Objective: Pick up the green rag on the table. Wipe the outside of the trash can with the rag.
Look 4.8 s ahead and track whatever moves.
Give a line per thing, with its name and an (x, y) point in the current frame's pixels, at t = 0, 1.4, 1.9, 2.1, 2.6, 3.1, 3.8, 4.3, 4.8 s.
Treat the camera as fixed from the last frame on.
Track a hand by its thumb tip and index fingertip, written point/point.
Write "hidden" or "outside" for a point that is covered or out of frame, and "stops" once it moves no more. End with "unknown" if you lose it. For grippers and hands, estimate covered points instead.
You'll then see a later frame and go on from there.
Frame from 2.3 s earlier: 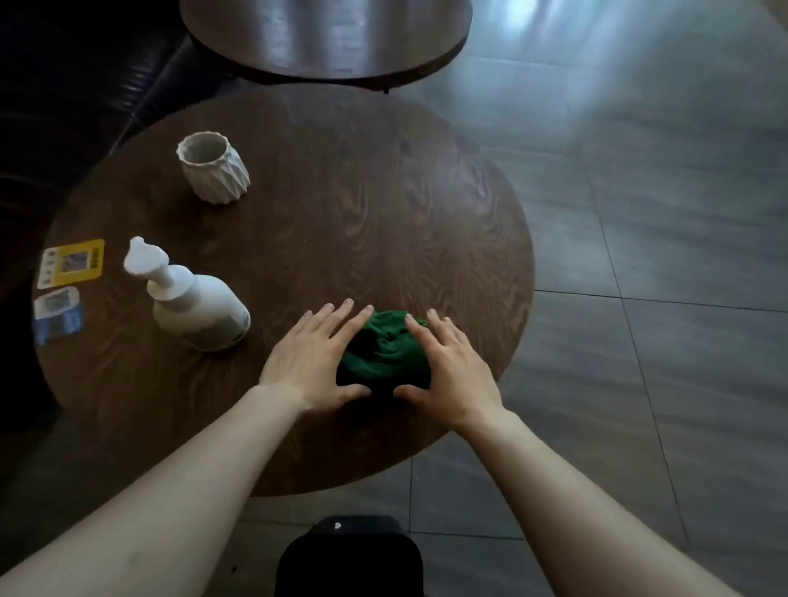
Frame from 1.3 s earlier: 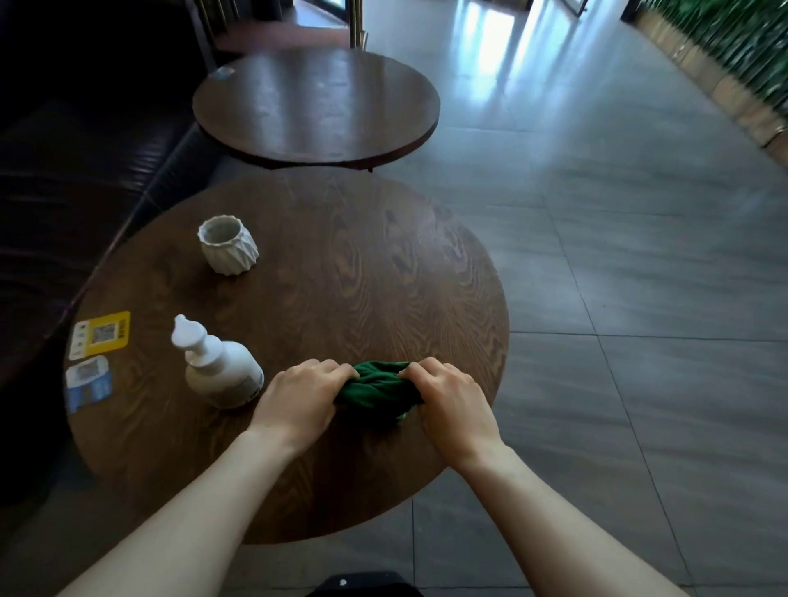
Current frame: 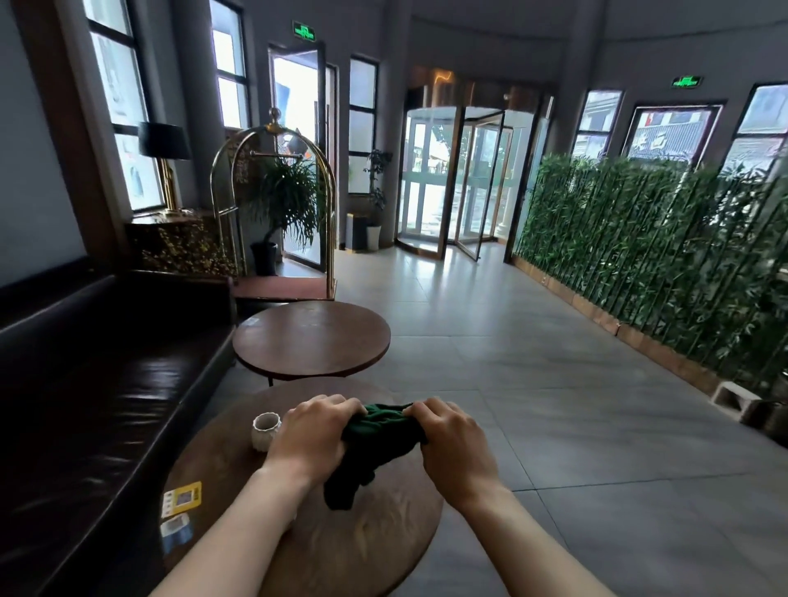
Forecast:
green rag: (376, 443) outside outside outside outside outside outside outside outside
left hand: (348, 430)/(366, 406) outside outside outside outside outside outside outside outside
right hand: (428, 429)/(403, 411) outside outside outside outside outside outside outside outside

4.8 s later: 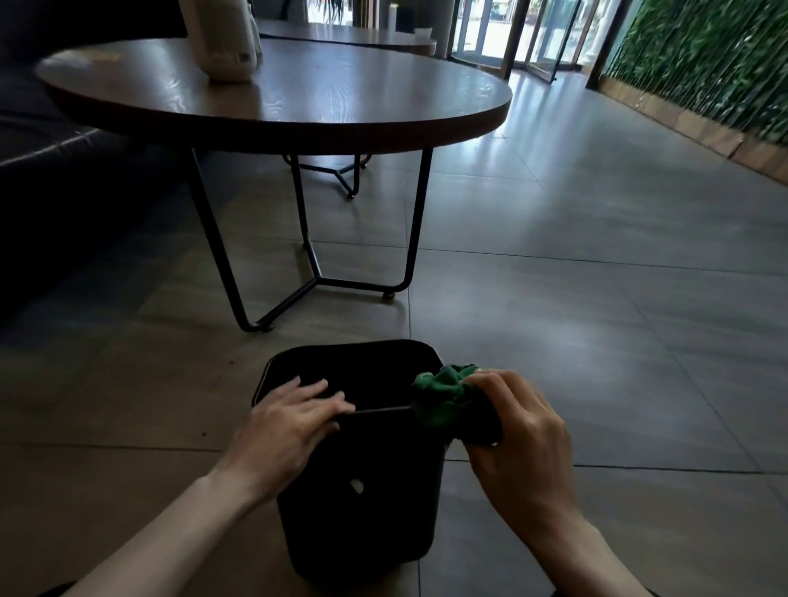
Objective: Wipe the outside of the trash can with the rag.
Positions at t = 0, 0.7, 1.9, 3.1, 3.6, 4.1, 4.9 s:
green rag: (451, 402) (354, 387) (369, 466) (394, 429) (395, 465) (405, 463) (431, 462)
black trash can: (357, 462) (353, 448) (360, 442) (358, 444) (355, 444) (356, 441) (355, 437)
left hand: (341, 424)/(355, 409) (298, 395)/(341, 347) (303, 399)/(340, 347) (304, 400)/(339, 347) (305, 402)/(338, 347) (307, 402)/(342, 348) (311, 401)/(345, 348)
right hand: (459, 427)/(468, 389) (354, 425)/(353, 375) (377, 493)/(353, 479) (397, 463)/(385, 419) (376, 497)/(387, 446) (378, 490)/(397, 445) (407, 480)/(426, 445)

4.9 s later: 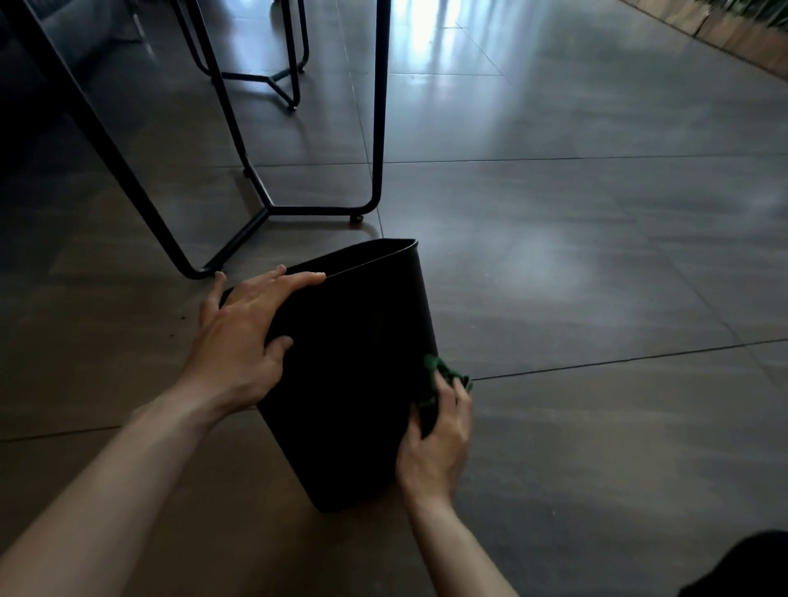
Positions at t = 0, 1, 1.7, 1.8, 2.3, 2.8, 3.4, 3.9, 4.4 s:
green rag: (440, 388) (381, 405) (374, 403) (375, 405) (540, 255) (424, 312) (397, 343) (342, 300) (353, 348)
black trash can: (345, 375) (348, 382) (343, 384) (340, 387) (324, 402) (301, 416) (341, 405) stops
left hand: (285, 341)/(317, 267) (287, 341)/(328, 270) (287, 347)/(328, 274) (288, 348)/(327, 275) (242, 377)/(282, 306) (197, 377)/(224, 337) (349, 378)/(337, 258) (290, 351)/(306, 260) (287, 346)/(307, 256)
right hand: (415, 412)/(431, 371) (377, 434)/(347, 404) (356, 432)/(339, 416) (358, 434)/(342, 424) (549, 199)/(546, 216) (415, 304)/(374, 284) (338, 290)/(340, 264) (323, 368)/(316, 303) (347, 377)/(318, 340)

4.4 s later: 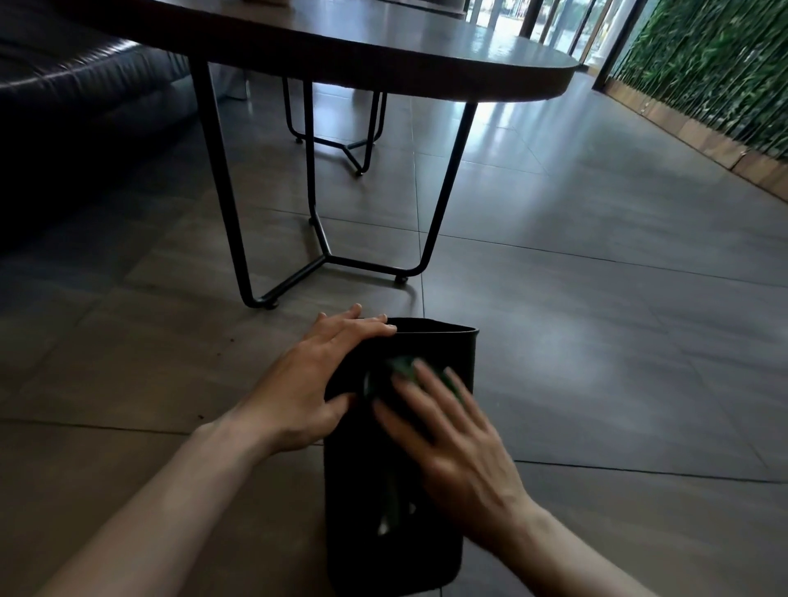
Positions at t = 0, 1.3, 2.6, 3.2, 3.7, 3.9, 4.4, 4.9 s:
green rag: (412, 406) (393, 411) (394, 502) (411, 447) (415, 358) (409, 519) (416, 377) (417, 385)
right hand: (402, 432)/(384, 393) (377, 453)/(377, 382) (345, 535)/(320, 506) (381, 468)/(355, 437) (411, 370)/(401, 329) (355, 577)/(339, 526) (393, 392)/(383, 353) (400, 405)/(383, 367)

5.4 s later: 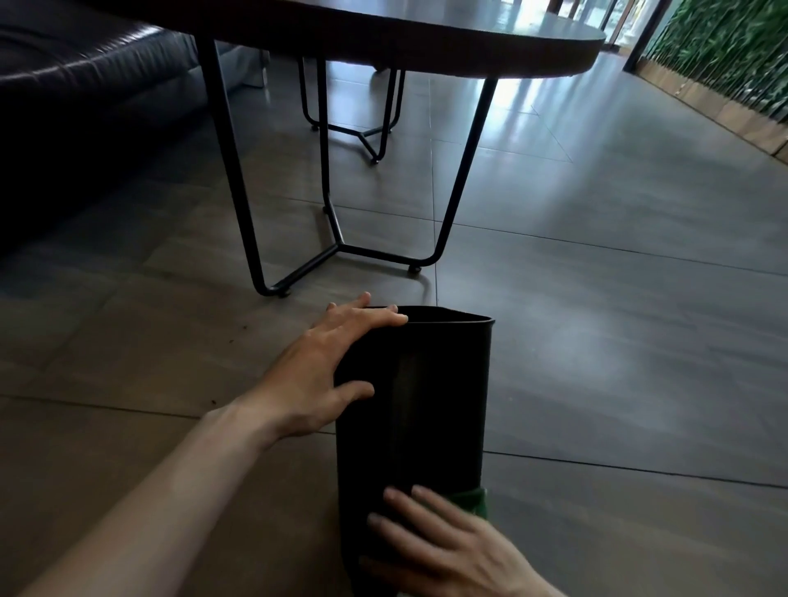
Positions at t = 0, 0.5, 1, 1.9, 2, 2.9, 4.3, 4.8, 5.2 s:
green rag: (431, 523) (406, 486) (418, 418) (417, 388) (415, 370) (600, 372) (431, 361) (354, 398) (380, 368)
black trash can: (411, 443) (411, 442) (407, 451) (408, 455) (408, 454) (388, 450) (355, 437) (336, 435) (336, 433)
left hand: (372, 387)/(404, 310) (371, 387)/(402, 311) (361, 387)/(404, 316) (366, 390)/(407, 320) (355, 387)/(405, 317) (339, 392)/(371, 331) (354, 370)/(379, 311) (294, 368)/(308, 318) (292, 368)/(305, 317)
right hand: (410, 542)/(365, 531) (403, 506)/(369, 488) (399, 445)/(379, 413) (424, 406)/(407, 370) (410, 395)/(399, 349) (599, 308)/(594, 312) (412, 319)/(409, 301) (346, 457)/(342, 396) (396, 390)/(380, 350)

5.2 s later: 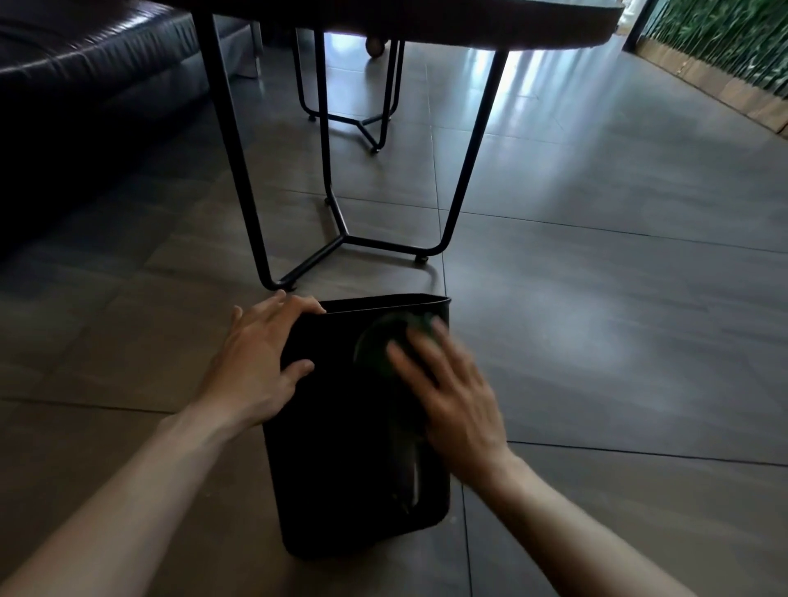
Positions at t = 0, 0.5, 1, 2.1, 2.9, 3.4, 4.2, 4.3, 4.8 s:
green rag: (400, 359) (380, 465) (382, 483) (426, 375) (401, 412) (390, 444) (422, 327) (401, 371) (419, 340)
black trash can: (358, 427) (355, 422) (355, 422) (366, 425) (365, 424) (375, 425) (383, 435) stops
left hand: (310, 362)/(322, 309) (309, 360)/(319, 308) (312, 363)/(323, 310) (317, 367)/(330, 314) (318, 366)/(329, 312) (328, 371)/(345, 314) (332, 376)/(351, 321) (332, 375)/(351, 321) (334, 382)/(353, 326)
right hand: (417, 382)/(400, 341) (392, 486)/(358, 467) (365, 507)/(336, 489) (416, 418)/(417, 377) (404, 451)/(385, 406) (382, 469)/(351, 439) (426, 361)/(422, 316) (407, 399)/(386, 366) (429, 378)/(420, 335)

